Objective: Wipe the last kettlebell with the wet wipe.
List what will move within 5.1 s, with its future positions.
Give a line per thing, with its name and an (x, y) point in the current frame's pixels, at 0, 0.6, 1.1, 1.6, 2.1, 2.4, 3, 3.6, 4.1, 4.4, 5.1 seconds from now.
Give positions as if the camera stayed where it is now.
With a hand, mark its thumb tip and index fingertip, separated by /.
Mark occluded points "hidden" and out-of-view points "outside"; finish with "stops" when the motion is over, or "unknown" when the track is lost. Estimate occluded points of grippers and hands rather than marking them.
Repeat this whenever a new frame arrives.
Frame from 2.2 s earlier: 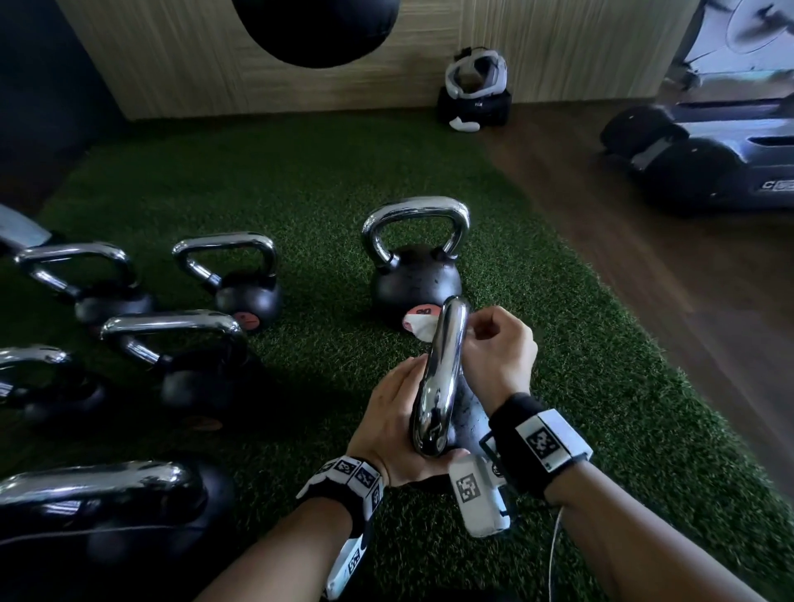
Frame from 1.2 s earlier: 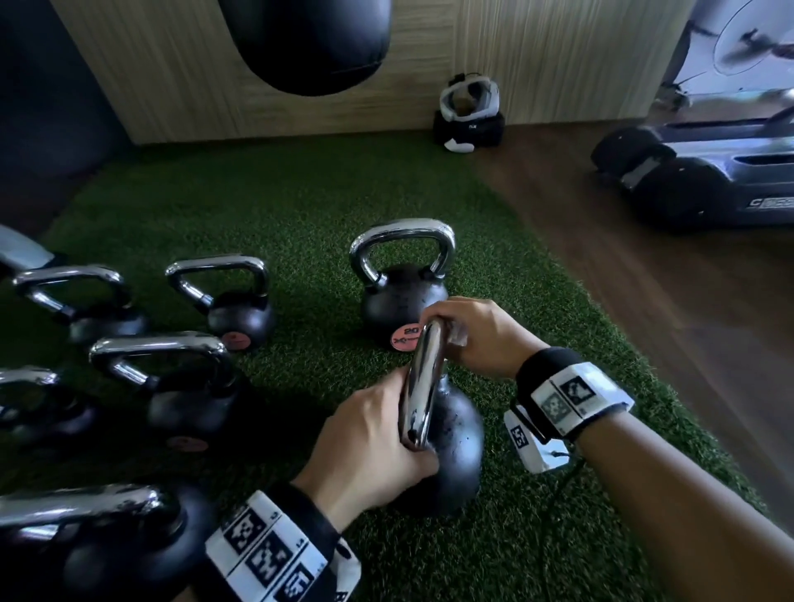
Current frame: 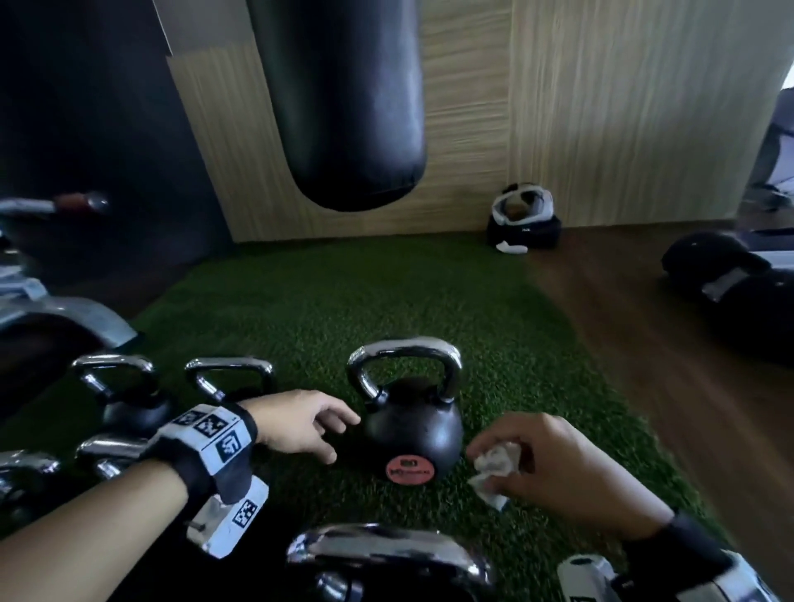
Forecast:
white wet wipe: (495, 472) (464, 361) (433, 323) (416, 347) (457, 358) (466, 386) (407, 369) (391, 337) (391, 335) (363, 341) (347, 375)
black kettlebell with chrome handle: (411, 416) (411, 416) (410, 412) (403, 409) (402, 409) (402, 407) (395, 405) stops
left hand: (336, 462)/(361, 423) (369, 420)/(363, 408) (389, 428)/(368, 396) (403, 431)/(388, 400) (403, 428)/(390, 397) (403, 429)/(390, 400) (388, 363)/(408, 386) (386, 334)/(390, 317) (386, 330)/(390, 340) (354, 337)/(364, 335) (349, 378)/(360, 369)
right hand: (480, 486)/(473, 459) (467, 355)/(449, 346) (432, 320)/(424, 309) (435, 351)/(412, 337) (460, 353)/(457, 345) (465, 389)/(464, 376) (411, 370)/(410, 364) (460, 365)/(471, 351) (423, 387)/(440, 387) stops

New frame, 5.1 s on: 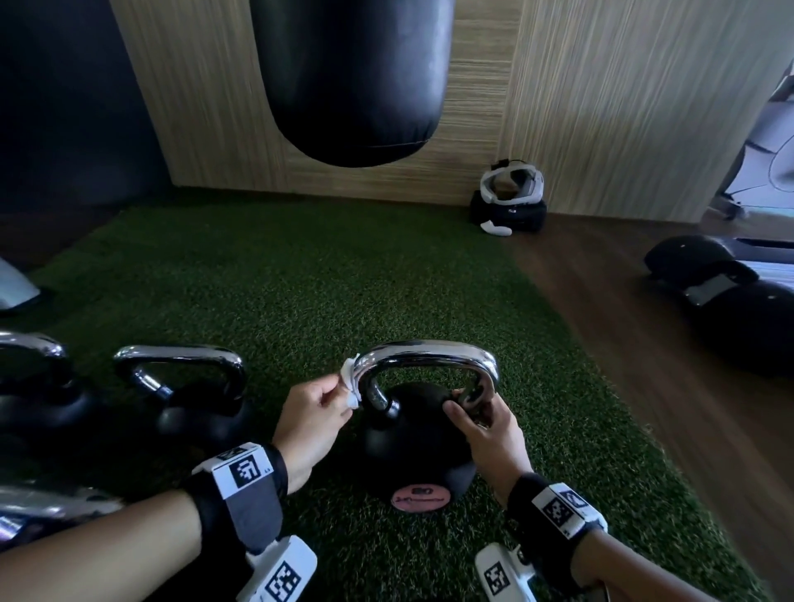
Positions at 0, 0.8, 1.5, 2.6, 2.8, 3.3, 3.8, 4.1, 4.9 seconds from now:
white wet wipe: (350, 382) (377, 384) (410, 373) (424, 370) (424, 393) (419, 440) (407, 447) (400, 378) (441, 356)
black kettlebell with chrome handle: (419, 429) (428, 432) (428, 440) (424, 440) (423, 445) (429, 444) stops
left hand: (351, 386)/(368, 376) (390, 378)/(382, 401) (413, 377)/(417, 383) (425, 371)/(423, 369) (420, 398)/(417, 394) (419, 449)/(421, 417) (412, 446)/(417, 430) (391, 380)/(392, 370) (412, 332)/(420, 357)
right hand: (447, 404)/(458, 398) (474, 470)/(469, 444) (435, 410)/(435, 382) (438, 413)/(437, 392) (437, 412)/(437, 392) (439, 412)/(437, 396) (442, 409)/(441, 398) (450, 383)/(450, 358) (444, 357)/(442, 340)

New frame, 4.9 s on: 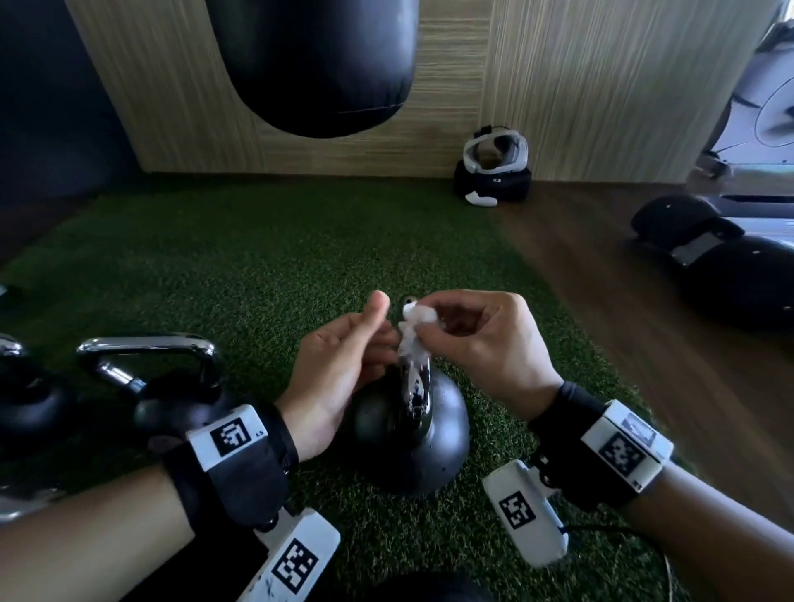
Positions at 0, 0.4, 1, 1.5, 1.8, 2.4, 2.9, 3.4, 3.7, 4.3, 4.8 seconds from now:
white wet wipe: (416, 328) (446, 346) (429, 329) (425, 299) (415, 307) (419, 368) (418, 434) (366, 410) (410, 409) (423, 330) (423, 322)
left hand: (383, 304)/(394, 329) (442, 475)/(395, 363) (429, 435)/(403, 370) (425, 465)/(409, 385) (426, 467)/(402, 368) (422, 465)/(421, 393) (423, 465)/(417, 413) (429, 469)/(430, 415) (421, 465)/(417, 416) (427, 464)/(414, 392) (420, 466)/(413, 414)
right hand: (419, 328)/(417, 311) (441, 343)/(447, 331) (425, 319)/(427, 309) (429, 312)/(425, 294) (437, 323)/(422, 308) (418, 383)/(423, 356) (407, 429)/(414, 417) (409, 410)/(397, 405) (413, 408)/(399, 393) (408, 349)/(421, 332) (422, 328)/(428, 323)

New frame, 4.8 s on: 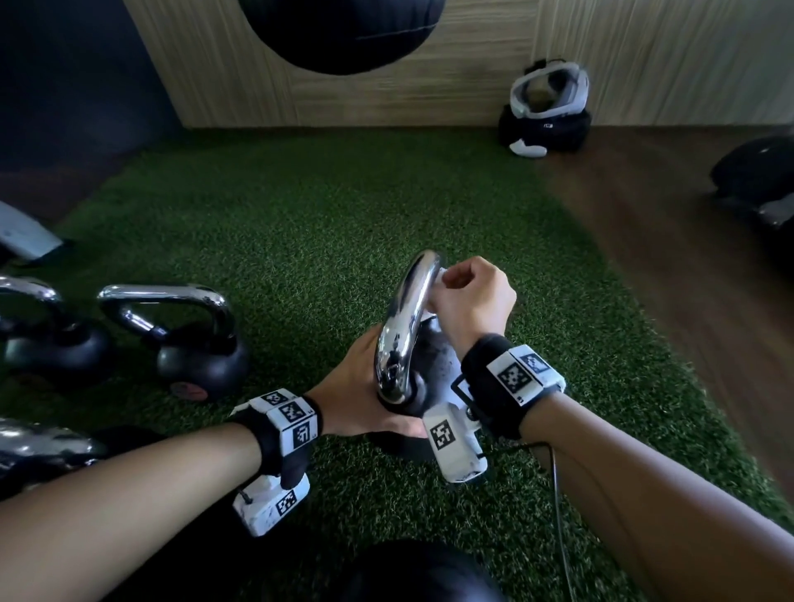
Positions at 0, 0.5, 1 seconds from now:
white wet wipe: (438, 279) (445, 310) hidden
left hand: (425, 431)/(421, 377) (395, 439)/(407, 335) (416, 365)/(408, 287)
right hand: (437, 287)/(443, 281) (443, 305)/(456, 305) (437, 264)/(411, 260)

